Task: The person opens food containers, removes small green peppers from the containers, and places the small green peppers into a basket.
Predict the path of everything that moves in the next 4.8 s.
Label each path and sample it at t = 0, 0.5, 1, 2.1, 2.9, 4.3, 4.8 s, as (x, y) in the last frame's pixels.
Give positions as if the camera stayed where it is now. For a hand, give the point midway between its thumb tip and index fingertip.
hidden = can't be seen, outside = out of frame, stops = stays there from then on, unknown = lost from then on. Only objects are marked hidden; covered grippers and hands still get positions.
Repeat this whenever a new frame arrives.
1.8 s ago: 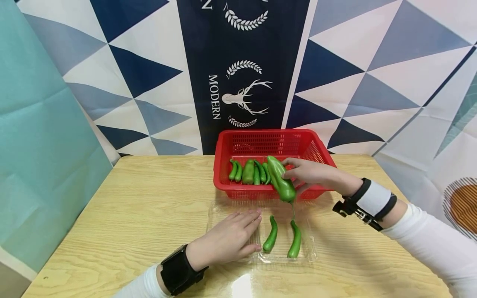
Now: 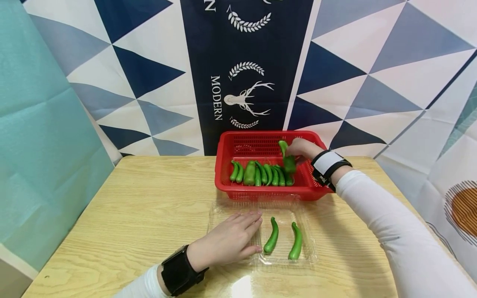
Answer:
large thick green pepper: (288, 159) (291, 165) (294, 171) stops
right hand: (295, 156) (299, 164) (301, 171) (301, 169) (301, 166) (303, 157) (306, 153)

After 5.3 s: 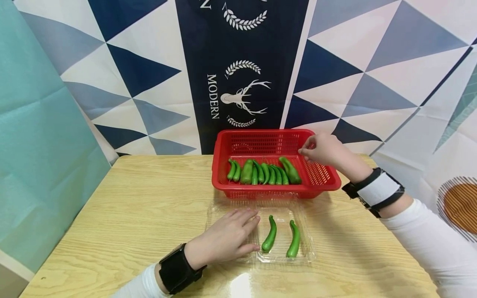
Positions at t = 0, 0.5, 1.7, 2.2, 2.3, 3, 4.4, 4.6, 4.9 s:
slender green pepper: (271, 234) (271, 234) (271, 234) (271, 234) (271, 234) (274, 234) (278, 224) (279, 221) (281, 214)
right hand: (309, 155) (305, 175) (285, 218) (281, 219) (281, 220) (282, 224) (279, 215) (280, 211) (281, 203)

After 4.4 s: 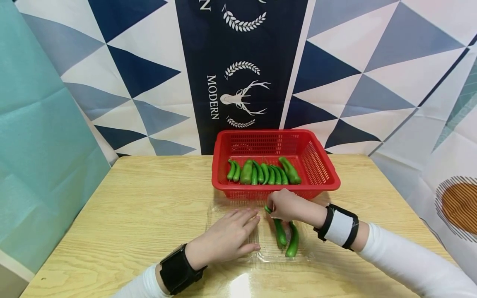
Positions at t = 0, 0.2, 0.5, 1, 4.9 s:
slender green pepper: (278, 224) (279, 222) (281, 214) (285, 195) (302, 179)
right hand: (278, 215) (279, 211) (281, 203) (287, 183) (310, 172)

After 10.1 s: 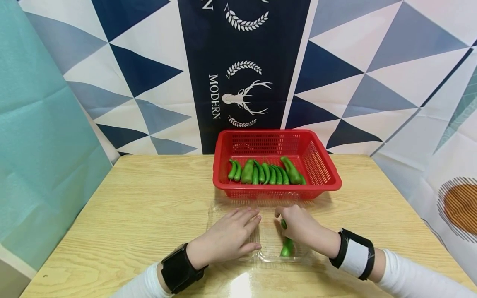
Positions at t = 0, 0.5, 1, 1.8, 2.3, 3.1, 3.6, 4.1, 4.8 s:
slender green pepper: (288, 240) (288, 239) (286, 239) (284, 238) (284, 236) (285, 218) (291, 195) (297, 170) (298, 161)
right hand: (289, 224) (294, 232) (290, 232) (288, 232) (287, 228) (286, 209) (294, 185) (300, 162) (306, 152)

